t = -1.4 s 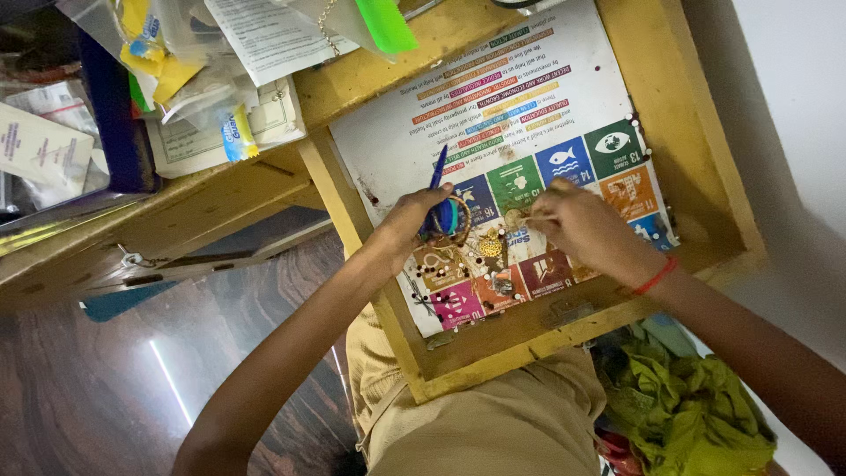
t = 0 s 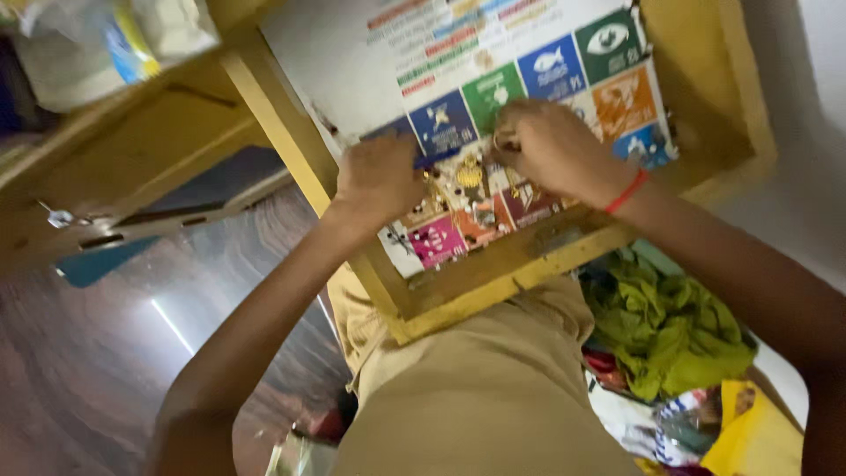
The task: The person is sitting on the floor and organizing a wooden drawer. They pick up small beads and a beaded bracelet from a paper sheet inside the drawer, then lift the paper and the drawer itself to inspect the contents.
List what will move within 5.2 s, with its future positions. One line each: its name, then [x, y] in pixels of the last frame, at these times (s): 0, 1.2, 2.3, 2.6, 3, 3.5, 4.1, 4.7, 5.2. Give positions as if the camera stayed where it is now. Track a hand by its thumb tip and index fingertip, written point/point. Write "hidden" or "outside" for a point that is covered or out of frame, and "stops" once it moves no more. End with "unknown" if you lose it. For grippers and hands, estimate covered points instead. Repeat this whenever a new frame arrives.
blue pen and bangles bunch: [423, 161] [440, 162] [449, 173] [428, 203] [424, 200] [424, 199] [425, 196] [427, 193] [426, 189]
gold ornament jewelry: [469, 176] [469, 176] [469, 176] [469, 176] [469, 176] [469, 176] [487, 202] hidden hidden
left hand: [414, 177]/[406, 157] [446, 187]/[442, 164] [458, 193]/[454, 171] [459, 186]/[452, 180] [451, 178]/[453, 176] [449, 173]/[454, 168] [450, 175]/[450, 170] [451, 171]/[452, 170] [446, 167]/[453, 163]
right hand: [487, 154]/[500, 141] [542, 174]/[564, 186] [521, 211]/[521, 212] [508, 179]/[509, 166] [503, 185]/[497, 179] [498, 213]/[505, 206] [498, 210]/[485, 182] [514, 232]/[507, 225] [496, 215]/[474, 208]

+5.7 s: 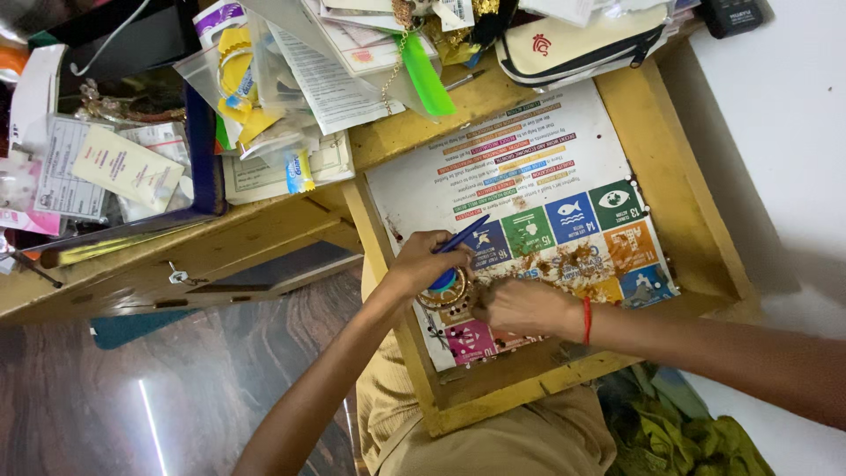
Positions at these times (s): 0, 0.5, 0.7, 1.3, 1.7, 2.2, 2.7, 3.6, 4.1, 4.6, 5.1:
blue pen and bangles bunch: [446, 276] [455, 180] outside outside outside outside outside outside outside outside hidden
gold ornament jewelry: hidden [520, 144] outside outside outside hidden hidden hidden hidden hidden hidden
left hand: [466, 261]/[469, 256] [483, 157]/[487, 138] outside outside outside outside [581, 15]/outside outside outside [449, 193]/[475, 182] [456, 234]/[466, 227]
right hand: [498, 301]/[492, 300] [539, 170]/[523, 170] outside outside outside outside outside outside outside [631, 134]/[614, 109] [650, 213]/[635, 186]

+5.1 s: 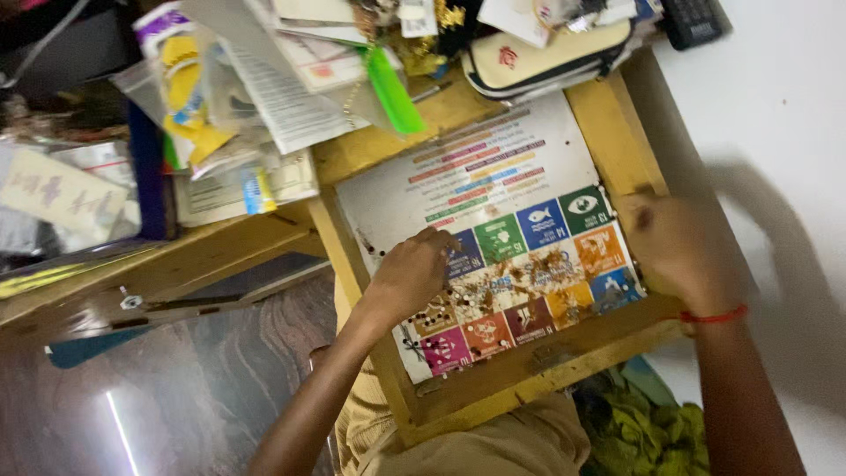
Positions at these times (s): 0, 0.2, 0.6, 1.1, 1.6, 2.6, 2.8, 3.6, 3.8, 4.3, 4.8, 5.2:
handful of small beads and trinkets: hidden hidden hidden hidden hidden hidden [505, 314] hidden hidden hidden [532, 277] hidden
left hand: [444, 259]/[454, 251] [452, 262]/[467, 248] [439, 270]/[453, 251] [431, 266]/[445, 248] [414, 284]/[420, 273] [427, 358]/[429, 340] [420, 359]/[424, 349] [417, 290]/[421, 281] [415, 271]/[416, 257] [415, 255]/[415, 242] [412, 251]/[412, 235] [412, 248]/[412, 233]
right hand: [642, 231]/[627, 202] [585, 258]/[583, 217] [513, 292]/[503, 284] [427, 359]/[433, 338] [450, 306]/[455, 299] [494, 334]/[502, 323] [490, 332]/[505, 326] [476, 358]/[482, 357] [476, 357]/[484, 355] [494, 330]/[493, 328] [515, 299]/[516, 293] [503, 322]/[499, 318]

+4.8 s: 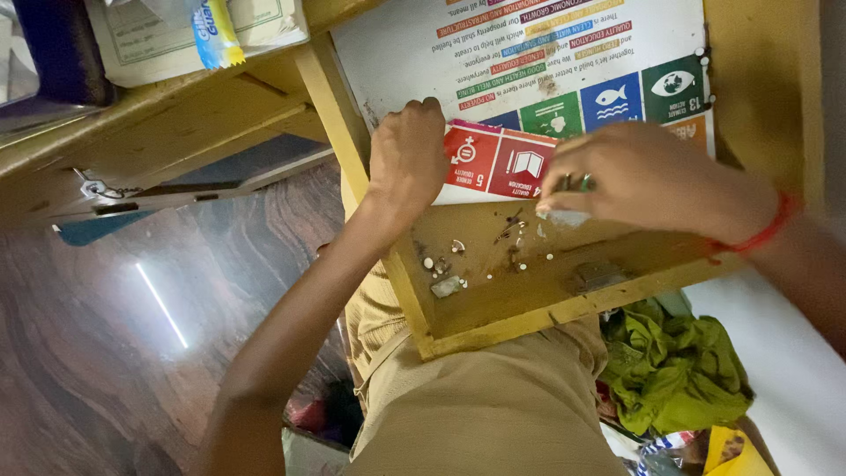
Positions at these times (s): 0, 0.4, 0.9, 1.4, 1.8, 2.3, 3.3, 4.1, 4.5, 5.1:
handful of small beads and trinkets: [574, 182] hidden hidden hidden hidden hidden [505, 216] [515, 202] [503, 220] [489, 243]
left hand: [424, 147]/[425, 127] [423, 144]/[425, 124] [421, 145]/[423, 125] [424, 147]/[425, 127] [422, 144]/[423, 125] [424, 148]/[423, 126] [425, 143]/[426, 120] [427, 143]/[425, 113] [428, 141]/[425, 109] [429, 140]/[424, 106]
right hand: [550, 208]/[550, 202] [528, 237]/[524, 231] [595, 243]/[605, 234] [555, 240]/[553, 234] [547, 234]/[548, 230] [534, 254]/[541, 241] [489, 240]/[495, 235] [506, 182]/[504, 189] [508, 234]/[503, 225] [469, 233]/[469, 242]

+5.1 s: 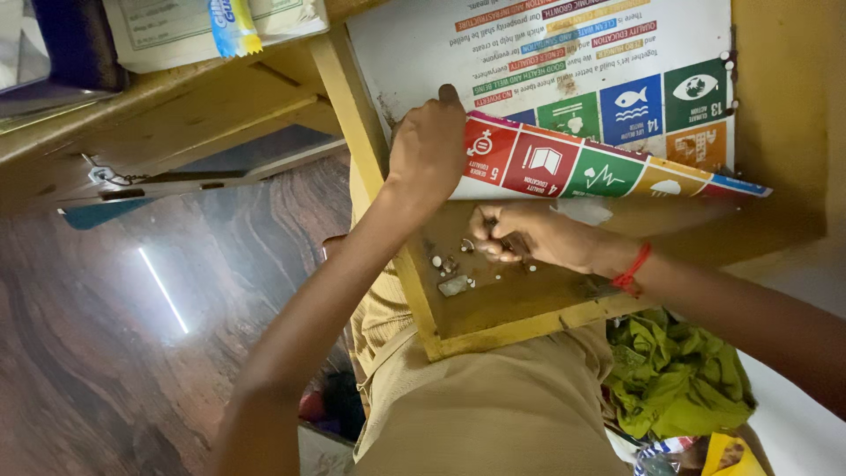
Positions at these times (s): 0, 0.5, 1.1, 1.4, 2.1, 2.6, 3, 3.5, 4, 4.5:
colorful printed paper sheet: [562, 102] [562, 102] [564, 103] [562, 100] [558, 103] [558, 96] [573, 89] [579, 62] [542, 65] [538, 73]
handful of small beads and trinkets: [502, 242] hidden hidden hidden [689, 115] hidden hidden hidden hidden hidden
left hand: [442, 138]/[438, 103] [445, 137]/[441, 105] [447, 139]/[443, 107] [446, 137]/[443, 107] [442, 143]/[440, 107] [439, 141]/[430, 132] [439, 154]/[424, 148] [504, 162]/[508, 106] [548, 122]/[553, 99] [543, 124]/[555, 85]
right hand: [482, 232]/[482, 240] [482, 261]/[480, 258] [471, 242]/[470, 257] [485, 267]/[490, 267] [691, 71]/[684, 116] [703, 185]/[709, 143] [694, 142]/[710, 138] [740, 54]/[756, 53] [772, 149]/[765, 144] [756, 172]/[767, 172]

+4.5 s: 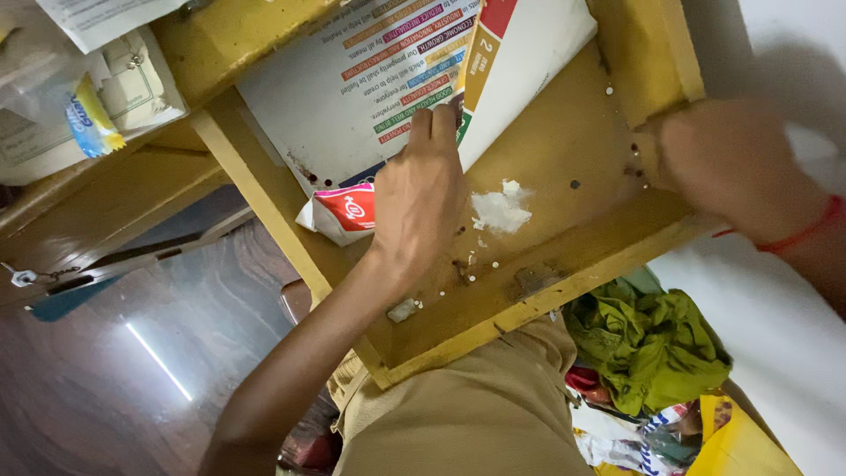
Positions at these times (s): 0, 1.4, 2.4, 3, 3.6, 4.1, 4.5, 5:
colorful printed paper sheet: [423, 106] [394, 80] [423, 96] [418, 75] [422, 98] [446, 156] [442, 164] [429, 163]
handful of small beads and trinkets: hidden hidden [578, 167] hidden hidden hidden hidden [494, 211]
left hand: [439, 153]/[442, 115] [409, 134]/[401, 110] [434, 173]/[429, 146] [428, 172]/[418, 131] [431, 170]/[420, 133] [466, 251]/[483, 206] [463, 285]/[482, 241] [466, 224]/[483, 199]
right hand: [672, 162]/[683, 161] [635, 187]/[638, 191] [573, 137]/[572, 161] [568, 164]/[582, 170] [588, 155]/[583, 135] [569, 173]/[575, 169] [659, 219]/[693, 208] [480, 228]/[490, 223]

